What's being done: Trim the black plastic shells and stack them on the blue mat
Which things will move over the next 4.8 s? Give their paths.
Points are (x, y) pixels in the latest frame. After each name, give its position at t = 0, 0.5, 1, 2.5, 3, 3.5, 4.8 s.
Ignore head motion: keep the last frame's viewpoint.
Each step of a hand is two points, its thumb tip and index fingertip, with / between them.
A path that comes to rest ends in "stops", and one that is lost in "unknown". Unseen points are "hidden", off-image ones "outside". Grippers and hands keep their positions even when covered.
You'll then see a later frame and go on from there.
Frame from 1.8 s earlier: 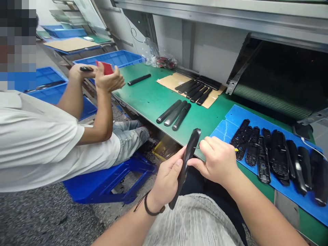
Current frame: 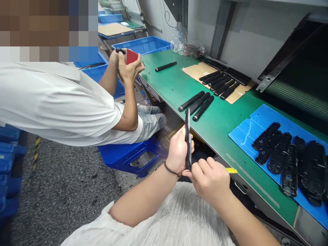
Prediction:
long black plastic shell: (188, 140) (181, 140) (193, 153) (188, 169) (194, 169) (198, 164) (202, 178)
yellow trimming knife: (216, 171) (217, 163) (222, 136) (218, 184) (224, 170) (231, 171) (235, 168)
left hand: (187, 125)/(189, 135) (176, 133)/(182, 121) (188, 148)/(195, 136) (191, 155)/(188, 166) (194, 156)/(191, 167) (195, 149)/(194, 166) (205, 149)/(204, 166)
right hand: (183, 174)/(198, 176) (210, 159)/(193, 143) (205, 135)/(206, 139) (204, 180)/(199, 177) (188, 182)/(205, 183) (194, 171)/(205, 168) (202, 175)/(213, 172)

